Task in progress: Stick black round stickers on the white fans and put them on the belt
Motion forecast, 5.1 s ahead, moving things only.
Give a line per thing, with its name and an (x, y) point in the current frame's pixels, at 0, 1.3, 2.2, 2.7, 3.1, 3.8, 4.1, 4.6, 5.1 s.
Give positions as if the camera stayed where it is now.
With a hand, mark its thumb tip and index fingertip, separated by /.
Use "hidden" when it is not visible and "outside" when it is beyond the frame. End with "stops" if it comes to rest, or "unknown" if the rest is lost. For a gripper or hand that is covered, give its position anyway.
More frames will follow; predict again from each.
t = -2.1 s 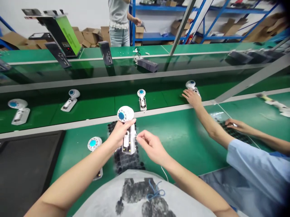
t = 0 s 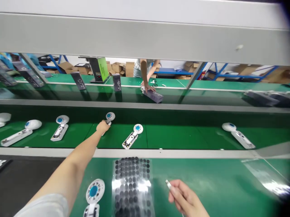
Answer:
white handheld fan: (108, 121) outside (105, 166) (143, 148) (161, 140) stops
white handheld fan: (60, 128) (60, 128) (60, 128) (60, 128) (76, 148) hidden hidden outside outside
white charging cable: (168, 184) outside (208, 209) (179, 189) (177, 192) outside outside outside outside
left hand: (112, 126)/(108, 123) (165, 202)/(161, 180) (120, 150)/(117, 147) unknown
right hand: (171, 184)/(168, 190) outside (200, 208)/(196, 212) (180, 188)/(181, 199) (179, 190)/(180, 202) outside outside outside outside

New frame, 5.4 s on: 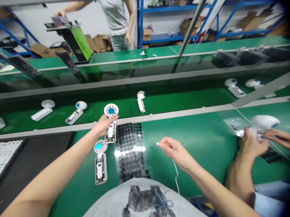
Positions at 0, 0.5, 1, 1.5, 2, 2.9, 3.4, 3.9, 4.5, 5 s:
white handheld fan: (111, 122) (122, 110) (130, 101) stops
white handheld fan: (76, 113) (76, 113) (91, 108) (132, 144) (137, 153) (107, 107) (117, 103) stops
white handheld fan: (43, 110) (43, 110) (43, 110) (43, 110) (43, 110) (43, 110) (72, 104) (79, 101) (122, 146) (142, 162)
white charging cable: (159, 144) (153, 139) (152, 139) (141, 143) (142, 149) (151, 146) (151, 144) (151, 143) (143, 147) (145, 150)
right hand: (157, 143)/(160, 149) (153, 136)/(157, 144) (153, 137)/(155, 144) (142, 146)/(143, 150) (143, 151)/(146, 157) (152, 145)/(155, 152) unknown

